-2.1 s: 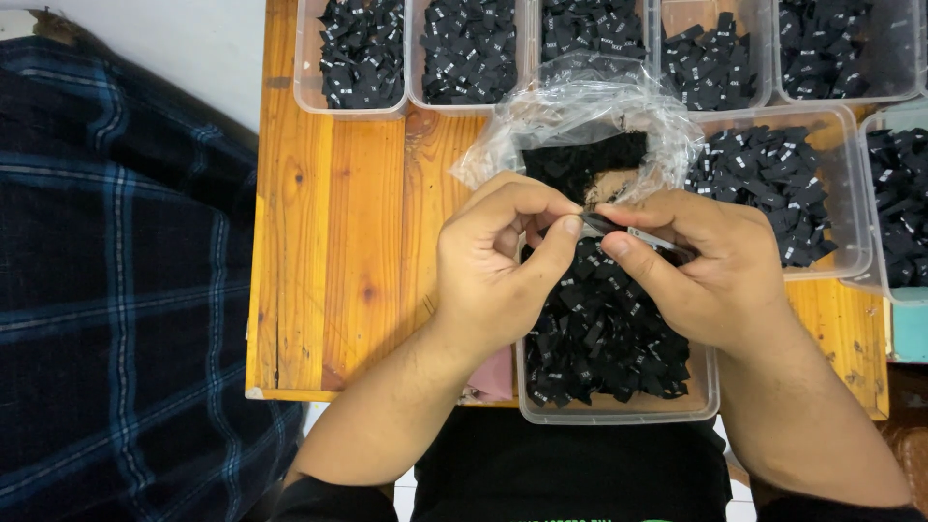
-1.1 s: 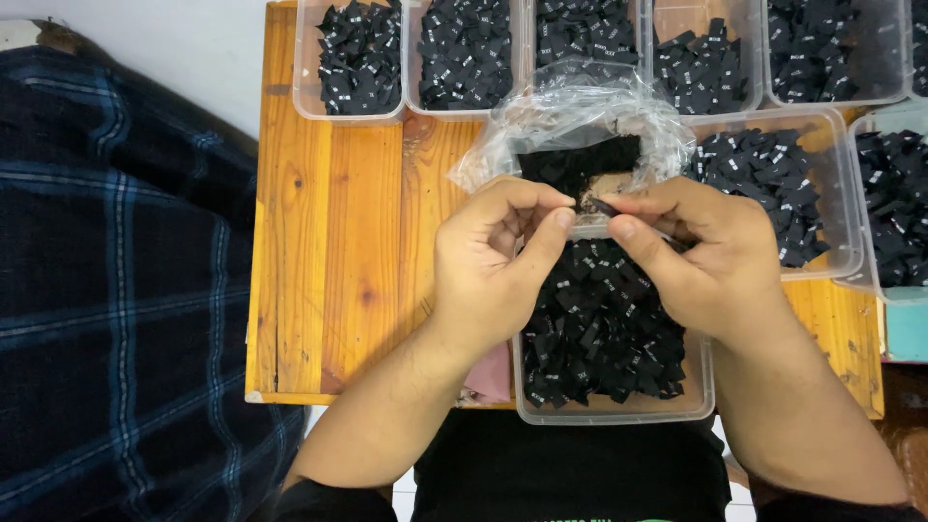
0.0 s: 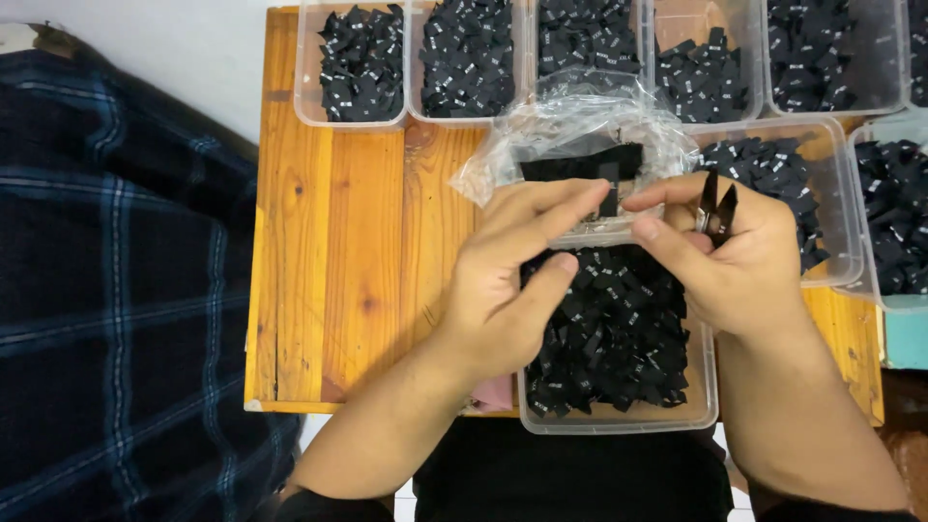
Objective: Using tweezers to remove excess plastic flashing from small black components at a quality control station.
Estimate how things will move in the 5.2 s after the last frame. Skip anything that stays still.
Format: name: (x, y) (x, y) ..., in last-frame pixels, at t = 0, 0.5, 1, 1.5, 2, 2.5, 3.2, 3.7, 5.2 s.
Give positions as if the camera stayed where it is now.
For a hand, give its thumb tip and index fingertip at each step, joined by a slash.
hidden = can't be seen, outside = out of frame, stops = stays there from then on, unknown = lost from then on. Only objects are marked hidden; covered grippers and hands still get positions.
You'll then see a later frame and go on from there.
small black thread snips: (713, 220) (676, 237) (693, 224) (683, 223) (687, 218) (664, 215) (636, 240) (635, 244) (642, 240)
small black fabric label: (609, 200) (606, 244) (604, 233) (602, 235) (601, 231) (596, 220) (582, 225) stops
left hand: (573, 253)/(601, 194) (606, 261)/(604, 191) (592, 239)/(589, 229) (597, 244)/(590, 234) (592, 239)/(594, 217) (583, 233)/(582, 226) (574, 228)/(578, 230) (578, 233)/(580, 241) (574, 234)/(574, 236)
right hand: (638, 219)/(637, 205) (616, 254)/(621, 247) (628, 236)/(627, 230) (614, 239)/(619, 236) (618, 231)/(620, 231) (650, 226)/(628, 188) (607, 253)/(601, 223) (604, 263)/(598, 226) (615, 248)/(608, 225)

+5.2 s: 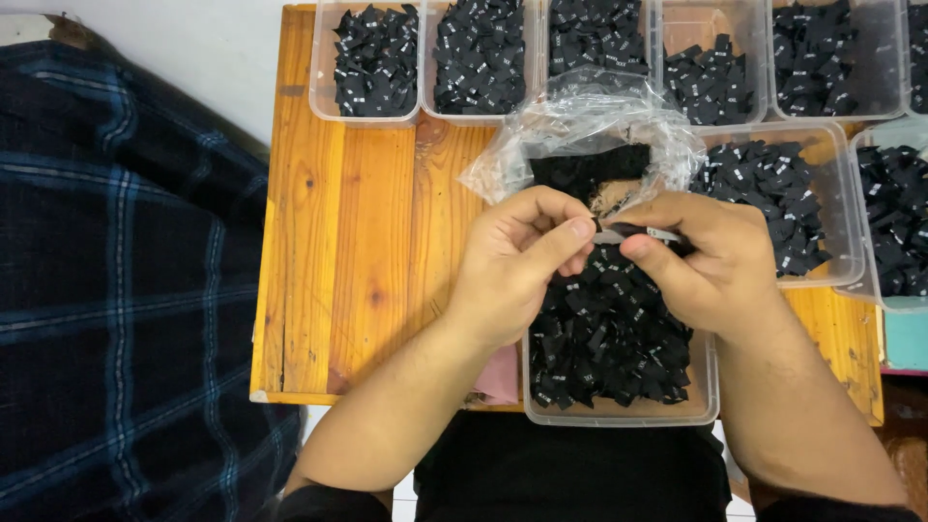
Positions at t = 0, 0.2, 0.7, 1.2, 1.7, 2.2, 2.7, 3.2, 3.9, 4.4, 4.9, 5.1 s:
small black thread snips: (652, 235) (659, 228) (647, 231) (646, 231) (646, 231) (644, 226) (669, 219) (747, 187) outside outside (675, 248) (699, 228)
small black fabric label: (596, 223) (595, 218) (596, 219) (599, 222) (598, 222) (598, 214) (595, 226) (660, 195) hidden hidden hidden hidden
left hand: (588, 226)/(588, 228) (592, 228)/(588, 218) (587, 225)/(591, 217) (593, 229)/(594, 223) (595, 228)/(596, 224) (590, 219)/(592, 215) (607, 241)/(601, 193) (571, 204)/(583, 186) (587, 207)/(600, 195) (605, 222)/(625, 216) (565, 232)/(592, 239) (585, 270)/(587, 279)
right hand: (626, 243)/(618, 221) (634, 232)/(628, 213) (620, 239)/(615, 216) (619, 239)/(613, 217) (617, 240)/(615, 217) (613, 222)/(607, 210) (618, 226)/(627, 231) (691, 194)/(695, 194) outside outside (653, 259)/(634, 240) (661, 225)/(655, 210)

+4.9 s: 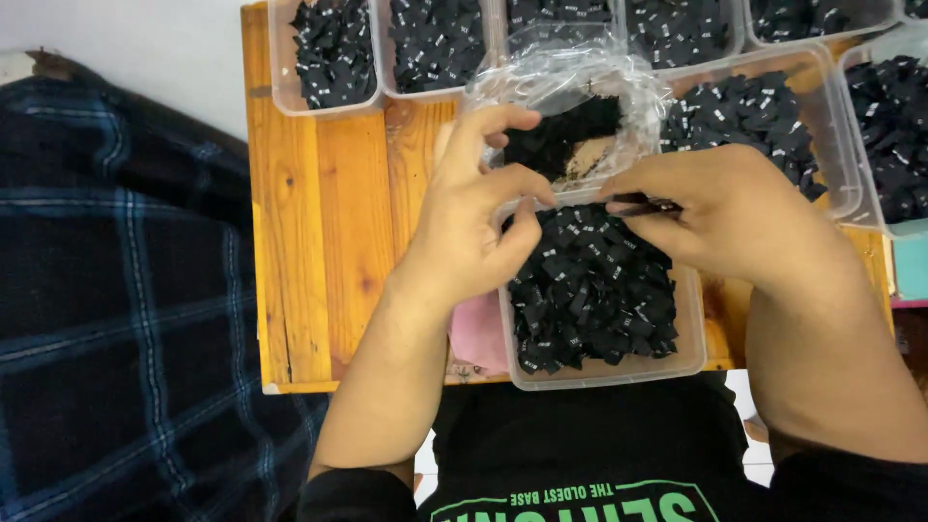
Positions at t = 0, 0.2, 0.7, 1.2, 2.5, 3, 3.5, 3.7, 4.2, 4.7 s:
small black thread snips: (647, 204) (669, 181) (658, 183) (639, 215) (675, 198) (665, 200) (673, 184) (683, 170) (697, 173) (699, 164)
small black fabric label: hidden hidden hidden hidden hidden hidden (596, 211) (596, 198) (618, 184) (616, 179)
left hand: (525, 202)/(551, 207) (553, 238)/(557, 247) (562, 234)/(557, 237) (573, 209)/(575, 215) (554, 234)/(549, 228) (570, 218)/(572, 228) (576, 218)/(576, 221) (568, 213)/(572, 218) (605, 193)/(607, 174) (606, 188)/(608, 169)
right hand: (626, 219)/(604, 201) (630, 182)/(623, 168) (619, 187)/(610, 168) (589, 241)/(584, 210) (628, 192)/(603, 190) (614, 217)/(592, 201) (615, 199)/(618, 213) (624, 182)/(621, 187) (632, 175)/(626, 175) (629, 177)/(628, 166)

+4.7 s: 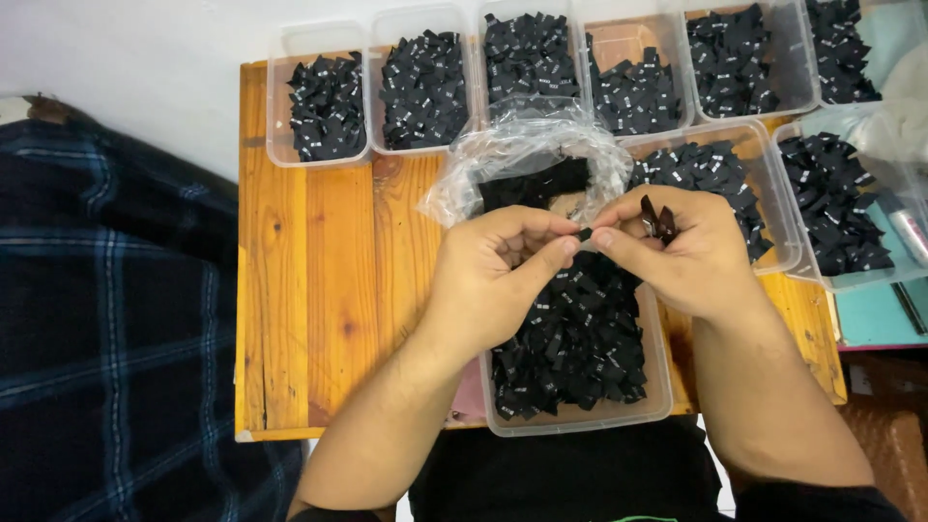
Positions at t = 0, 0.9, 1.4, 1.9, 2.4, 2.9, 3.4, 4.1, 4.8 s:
small black thread snips: (657, 222) (828, 109) (737, 87) (681, 161) (662, 205) (618, 251) (614, 244) (632, 220) (630, 215)
small black fabric label: hidden hidden hidden hidden hidden hidden (555, 264) (565, 249) (561, 240)
left hand: (575, 242)/(577, 225) (540, 231)/(552, 226) (538, 267)/(564, 265) (528, 286)/(538, 285) (535, 282)/(530, 294) (540, 272)/(546, 270) (546, 273)/(548, 268) (551, 289)/(540, 278) (539, 251)/(540, 245)
right hand: (596, 232)/(595, 221) (775, 106)/(776, 121) (709, 91)/(709, 106) (633, 151)/(622, 130) (610, 195)/(595, 179) (569, 276)/(558, 258) (567, 255)/(571, 263) (587, 230)/(589, 243) (588, 224)/(586, 234)

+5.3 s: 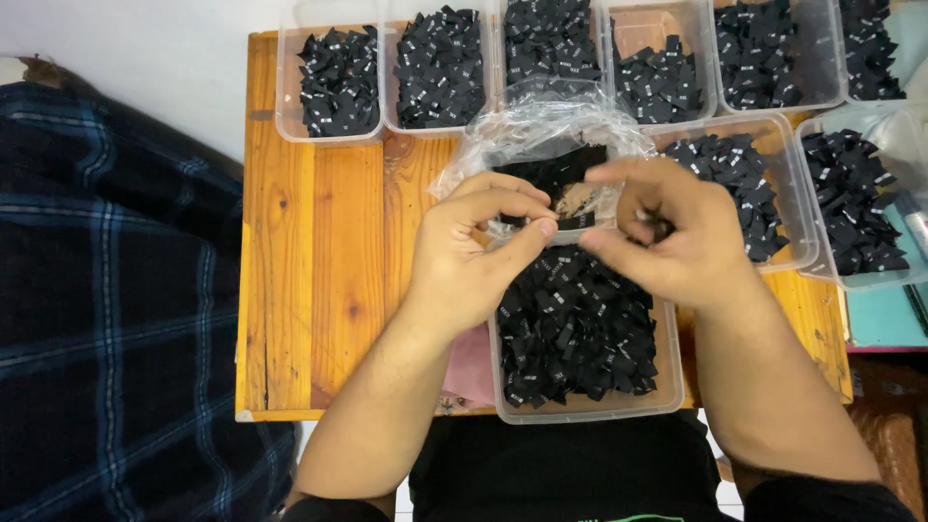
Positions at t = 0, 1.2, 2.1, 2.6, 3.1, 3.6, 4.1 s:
small black thread snips: (655, 225) (652, 233) (613, 220) (606, 227) (603, 230) (597, 226) (593, 200)
small black fabric label: (574, 222) (566, 228) (551, 208) (553, 212) (552, 216) (547, 213) (552, 204)
left hand: (551, 220)/(549, 220) (555, 221)/(557, 213) (543, 208)/(550, 195) (552, 212)/(555, 209) (547, 214)/(553, 215) (544, 209)/(551, 213) (545, 210)/(551, 199)
right hand: (586, 236)/(596, 175) (583, 233)/(586, 224) (593, 221)/(587, 196) (584, 230)/(593, 211) (578, 232)/(587, 212) (580, 226)/(578, 214) (593, 204)/(591, 189)

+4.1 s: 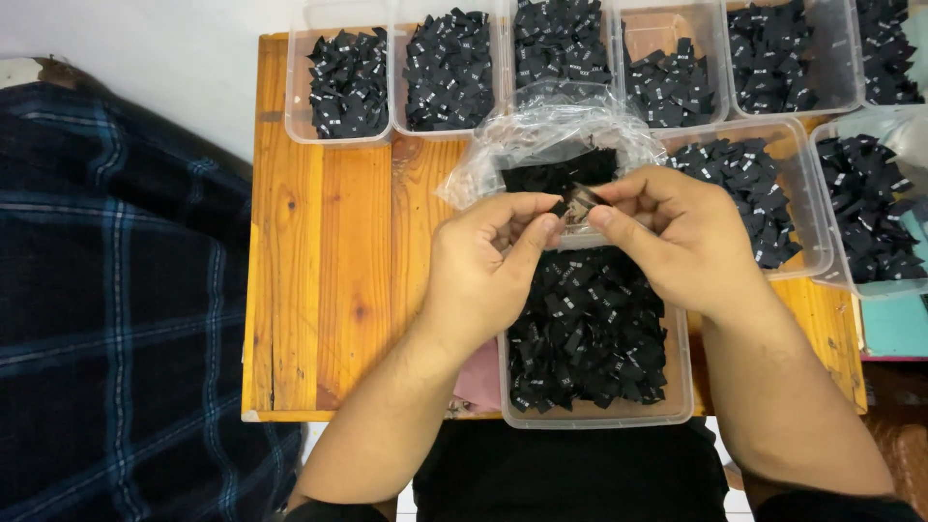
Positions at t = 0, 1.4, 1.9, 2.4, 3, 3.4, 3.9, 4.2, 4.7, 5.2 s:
small black thread snips: (602, 204) (597, 229) (597, 228) (598, 227) (601, 226) (605, 227) (610, 231) (609, 233) (608, 233) (608, 223)
left hand: (553, 215)/(559, 204) (537, 211)/(543, 192) (540, 211)/(545, 195) (540, 212)/(545, 197) (541, 212)/(546, 193) (548, 220)/(554, 196) (557, 224)/(560, 220) (556, 225)/(561, 224) (558, 226)/(560, 225) (552, 223)/(555, 211)
right hand: (602, 209)/(600, 194) (595, 228)/(592, 215) (593, 226)/(590, 215) (592, 227)/(589, 216) (595, 226)/(594, 218) (596, 231)/(597, 222) (593, 234)/(596, 219) (591, 236)/(592, 221) (589, 236)/(592, 222) (597, 228)/(600, 215)

